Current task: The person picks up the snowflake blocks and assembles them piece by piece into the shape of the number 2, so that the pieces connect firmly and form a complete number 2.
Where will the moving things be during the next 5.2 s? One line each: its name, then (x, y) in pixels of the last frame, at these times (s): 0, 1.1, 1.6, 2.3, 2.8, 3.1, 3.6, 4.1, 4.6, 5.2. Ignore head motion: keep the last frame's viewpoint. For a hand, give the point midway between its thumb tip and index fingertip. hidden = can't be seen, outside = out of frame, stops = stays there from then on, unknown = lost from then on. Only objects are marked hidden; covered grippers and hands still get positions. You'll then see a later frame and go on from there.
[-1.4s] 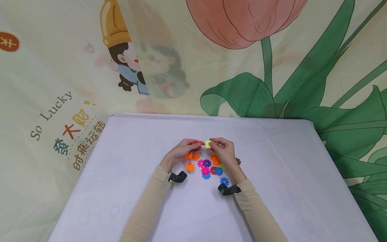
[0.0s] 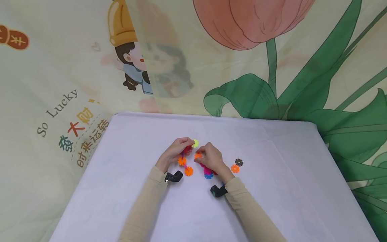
multicolored snowflake block chain: (184, 156) (185, 156) (186, 157) (185, 157) (185, 157) (188, 158) (193, 142) (193, 135) stops
yellow-green snowflake block: (195, 143) (194, 143) (195, 144) (196, 145) (197, 145) (199, 147) (206, 141) stops
orange snowflake block: (198, 156) (199, 148) (200, 149) (203, 146) (203, 147) (204, 146) (210, 144) (207, 147) (203, 148) (202, 148)
right hand: (195, 158) (200, 150) (201, 151) (203, 147) (203, 149) (203, 148) (210, 145) (205, 147) (204, 151) (209, 164)

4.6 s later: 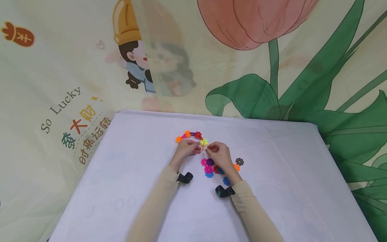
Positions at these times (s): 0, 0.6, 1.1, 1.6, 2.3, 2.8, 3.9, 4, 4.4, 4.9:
purple snowflake block: (210, 162) (211, 161) (211, 151) (204, 150) (203, 150) stops
pink snowflake block: (204, 162) (204, 162) (204, 162) (204, 162) (204, 162) (204, 162) (204, 162) (205, 162) (205, 151) (202, 152)
left hand: (198, 144) (199, 142) (203, 137) (202, 137) (202, 139) (203, 138) (201, 145) stops
right hand: (205, 150) (210, 163) (212, 151) (206, 150) (205, 150) (205, 148) (204, 162) (205, 162) (204, 154) (201, 154)

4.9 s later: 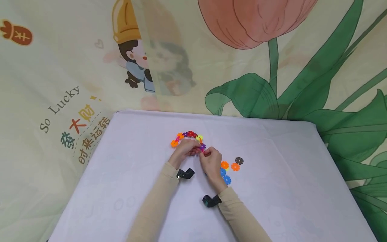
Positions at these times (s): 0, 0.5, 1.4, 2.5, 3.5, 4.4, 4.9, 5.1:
multicolored snowflake block chain: (190, 134) (190, 136) (185, 135) (187, 133) (186, 131) (186, 132) (195, 128) (195, 128)
orange snowflake block: hidden hidden (202, 157) (195, 158) (195, 157) (195, 157) (200, 151) (196, 151)
left hand: (200, 146) (199, 148) (196, 147) (196, 148) (194, 147) (194, 147) (197, 151) (194, 151)

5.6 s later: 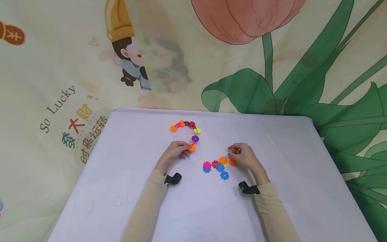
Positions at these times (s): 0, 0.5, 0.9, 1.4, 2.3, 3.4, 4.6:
pink snowflake block: (207, 165) (207, 165) (207, 165) (207, 165) (207, 165) (207, 165) (214, 155)
right hand: (228, 152) (232, 148) (230, 146) (229, 147) (225, 150) (219, 152) (214, 154)

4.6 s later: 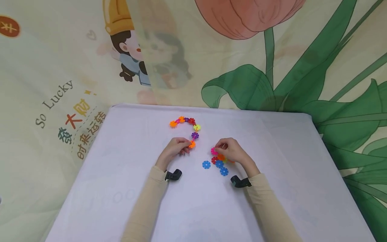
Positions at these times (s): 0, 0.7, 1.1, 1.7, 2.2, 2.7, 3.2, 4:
multicolored snowflake block chain: (192, 121) (191, 121) (191, 121) (192, 121) (192, 121) (192, 120) (187, 121) (183, 124)
pink snowflake block: (215, 151) (222, 144) (223, 144) (219, 145) (196, 150) (193, 148) stops
right hand: (214, 151) (222, 143) (222, 142) (218, 144) (197, 150) (193, 151) (193, 150) (191, 149)

